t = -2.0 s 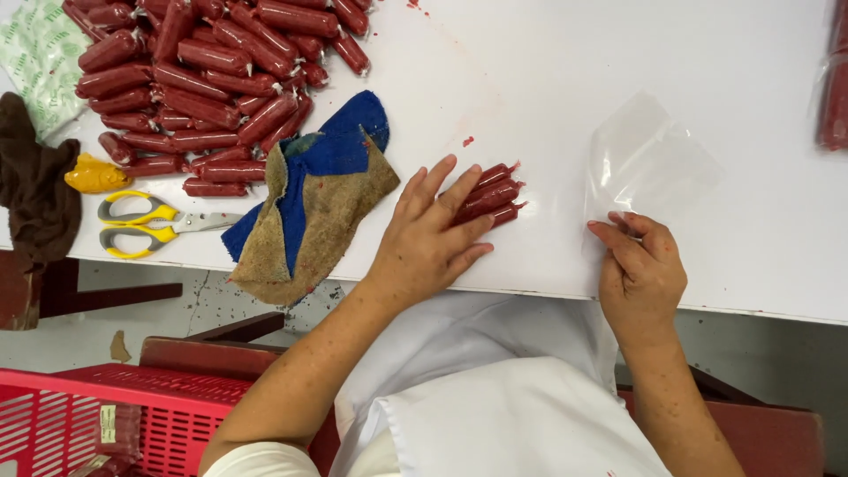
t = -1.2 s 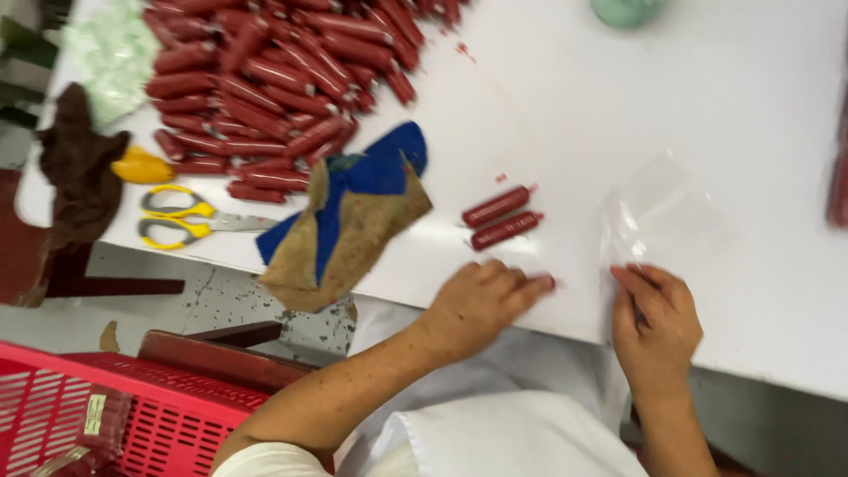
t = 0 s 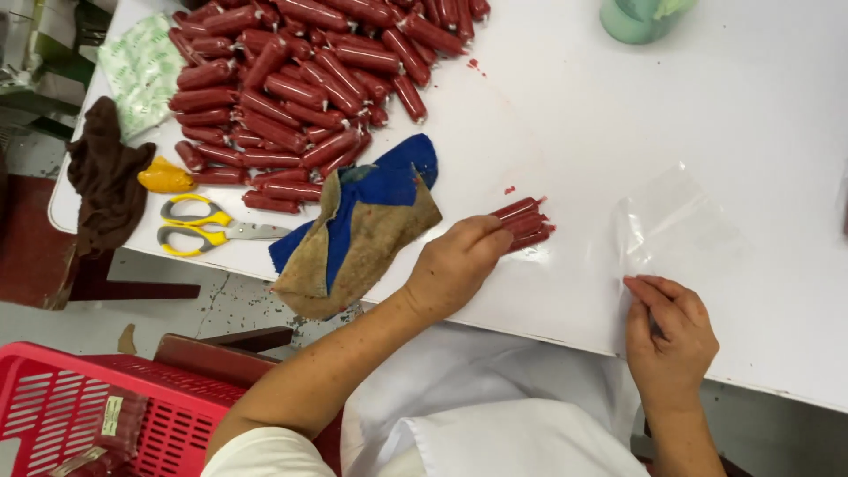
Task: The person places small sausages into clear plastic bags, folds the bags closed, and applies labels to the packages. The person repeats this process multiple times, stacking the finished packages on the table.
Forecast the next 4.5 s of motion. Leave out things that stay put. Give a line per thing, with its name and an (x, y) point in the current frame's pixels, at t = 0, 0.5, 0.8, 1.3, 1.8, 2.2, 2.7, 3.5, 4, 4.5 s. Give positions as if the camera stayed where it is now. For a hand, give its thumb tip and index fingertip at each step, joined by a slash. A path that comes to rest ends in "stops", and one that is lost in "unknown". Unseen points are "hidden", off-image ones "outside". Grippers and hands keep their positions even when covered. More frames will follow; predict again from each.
clear plastic bag: (676, 225) (677, 228) (679, 227) (683, 228) (668, 235) (622, 237) (617, 254) (625, 283) (603, 268) (586, 265)
small red sausage: (511, 212) (511, 212) (511, 212) (511, 212) (501, 194) (586, 359) (544, 331) (617, 280) (609, 246) (587, 237)
small red sausage: (525, 238) (525, 238) (525, 238) (525, 238) (523, 228) (563, 409) (545, 349) hidden hidden hidden
small red sausage: (518, 227) (509, 230) (509, 230) (509, 230) (509, 215) (582, 384) hidden hidden hidden hidden
small red sausage: (408, 97) (408, 97) (417, 102) (451, 148) (529, 207) (572, 377) (546, 340) hidden hidden hidden
left hand: (501, 249)/(507, 229) (380, 43)/(391, 39) (405, 99)/(421, 92) (442, 153)/(445, 102) (515, 234)/(535, 221) (552, 385)/(594, 341) (559, 354)/(560, 316) (577, 350)/(605, 279) (567, 307)/(594, 266) (589, 306)/(595, 278)
right hand: (646, 297)/(632, 282) (646, 298)/(634, 282) (648, 299)/(635, 282) (648, 299)/(633, 281) (629, 314)/(603, 288) (607, 308)/(605, 275) (593, 352)/(575, 286) (567, 347)/(574, 297) (638, 309)/(635, 292) (612, 274)/(629, 246)

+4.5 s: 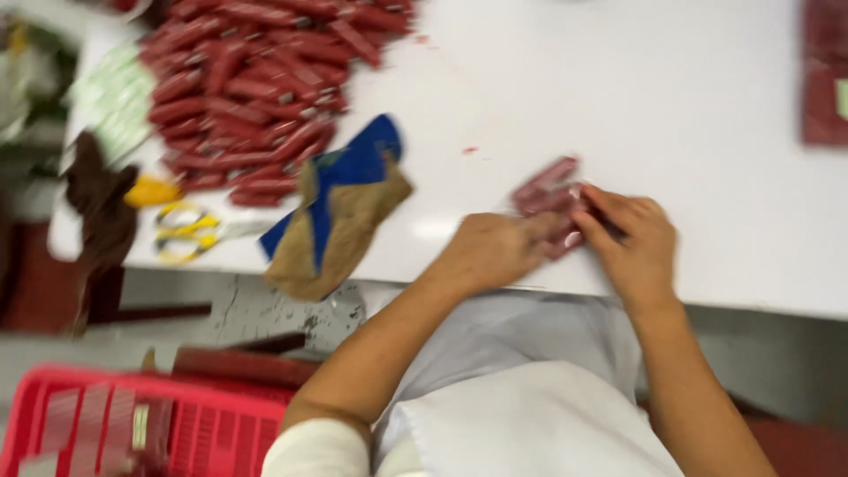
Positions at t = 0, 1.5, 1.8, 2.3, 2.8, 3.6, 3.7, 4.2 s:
clear plastic bag: (550, 208) (529, 219) (532, 220) (532, 218) (535, 214) (534, 216) (537, 218) (548, 204)
small red sausage: hidden hidden hidden hidden hidden (482, 244) (508, 232) (553, 206)
small yellow wrapped lump: (151, 191) hidden hidden (117, 137) (143, 186) stops
left hand: (555, 245)/(561, 220) (277, 130)/(295, 128) (290, 131)/(302, 126) (113, 140)/(107, 133) (327, 127)/(311, 116) (471, 251)/(467, 232) (488, 252)/(491, 233) (523, 239)/(545, 221)
right hand: (576, 213)/(587, 183) (574, 215)/(562, 184) (576, 216)/(564, 185) (572, 215)/(567, 179) (574, 212)/(584, 173) (578, 216)/(584, 179) (578, 216)/(585, 179) (585, 206)/(602, 145)

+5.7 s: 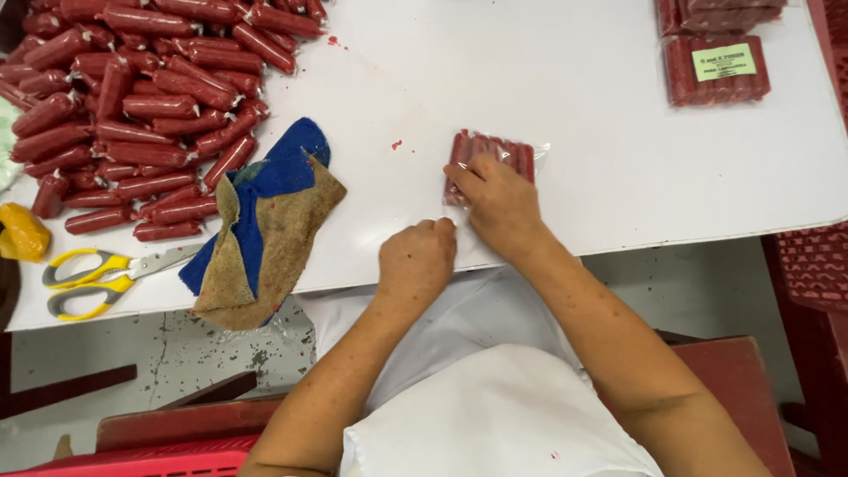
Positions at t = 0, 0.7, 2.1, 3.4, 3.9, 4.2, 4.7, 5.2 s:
clear plastic bag: (490, 179) (491, 184) (481, 206) (490, 196) (492, 198) (484, 195) stops
left hand: (447, 242)/(442, 241) (474, 197)/(485, 173) (452, 184)/(410, 156) (395, 199)/(366, 135) (461, 155)/(457, 149) (363, 132)/(369, 132) (451, 189)/(405, 125) (429, 171)/(422, 135)
right hand: (462, 194)/(452, 176) (510, 256)/(495, 242) (480, 243)/(474, 189) (476, 246)/(494, 161) stops

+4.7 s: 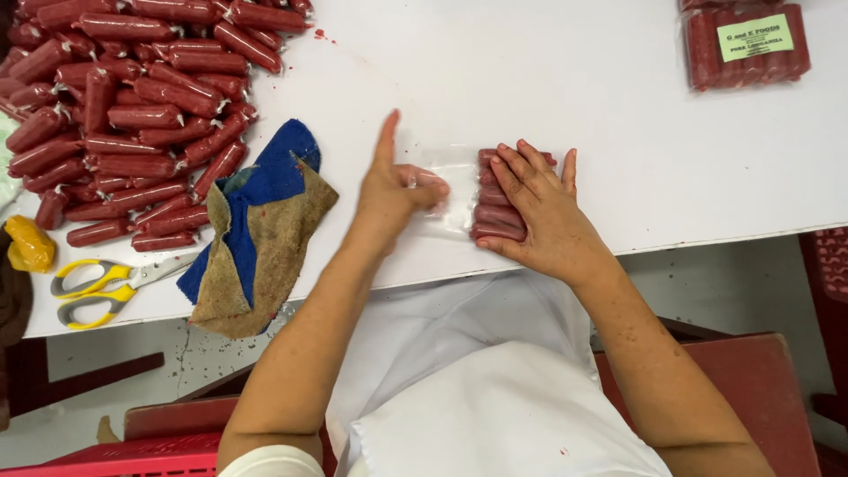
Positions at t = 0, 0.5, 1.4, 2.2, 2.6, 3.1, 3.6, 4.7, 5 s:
blue and tan cloth: (260, 228) (260, 228) (256, 222) (261, 231) (261, 231) (257, 230) (253, 211) (265, 217) (265, 217)
light green paper label: hidden hidden hidden hidden hidden hidden outside (395, 151) (414, 186)
left hand: (443, 192)/(394, 124) (423, 171)/(414, 133) (319, 227)/(270, 192) (452, 181)/(406, 99) (330, 158)/(266, 102) (268, 253)/(273, 234) (256, 235)/(250, 214) (377, 161)/(368, 155) (397, 184)/(399, 183)
right hand: (476, 248)/(489, 161) (476, 249)/(490, 162) (478, 248)/(491, 163) (479, 247)/(490, 165) (484, 241)/(494, 160) (514, 90)/(518, 37) outside (441, 198)/(454, 121) (494, 257)/(508, 145)

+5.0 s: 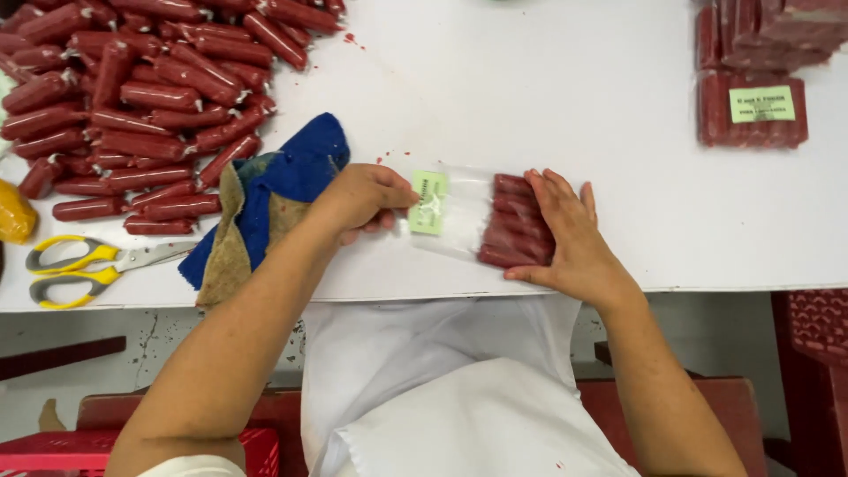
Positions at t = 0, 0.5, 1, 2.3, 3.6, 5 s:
clear plastic bag: (488, 217) (504, 224) (495, 223) (499, 225) (521, 244) hidden
blue and tan cloth: (268, 209) (268, 209) (268, 209) (266, 227) stops
light green paper label: (428, 203) (522, 221) (529, 219) (521, 228) hidden hidden
left hand: (412, 199)/(413, 198) (499, 220)/(497, 212) (435, 195)/(440, 145) (324, 237)/(318, 212) (510, 260)/(534, 229) (479, 245)/(496, 216)
right hand: (502, 284)/(529, 176) (505, 286)/(528, 180) (508, 281)/(519, 191) (475, 185)/(475, 171) (540, 281)/(601, 192) unknown

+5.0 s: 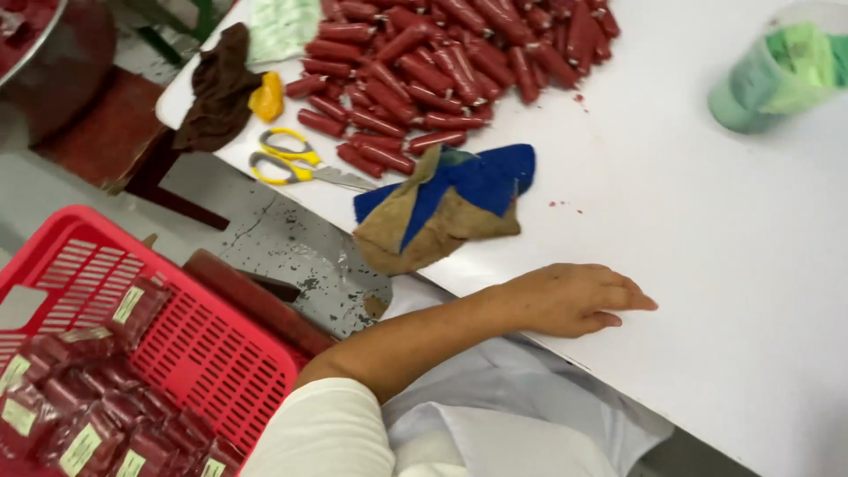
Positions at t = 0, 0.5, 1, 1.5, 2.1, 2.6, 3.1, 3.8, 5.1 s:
blue and tan cloth: (444, 205) (444, 205) (444, 205) (444, 205) (444, 205) (431, 201) (672, 237) (576, 145) (478, 234)
clear plastic bag: hidden hidden hidden (505, 318) (677, 335) (691, 336) (697, 330) (705, 329) (684, 342)
left hand: (618, 321)/(648, 304) (264, 80)/(269, 76) (275, 63)/(272, 61) (501, 269)/(533, 246) (654, 345)/(629, 333) (457, 214)/(479, 193) (746, 258)/(775, 233) (627, 115)/(616, 80) (512, 279)/(540, 246)

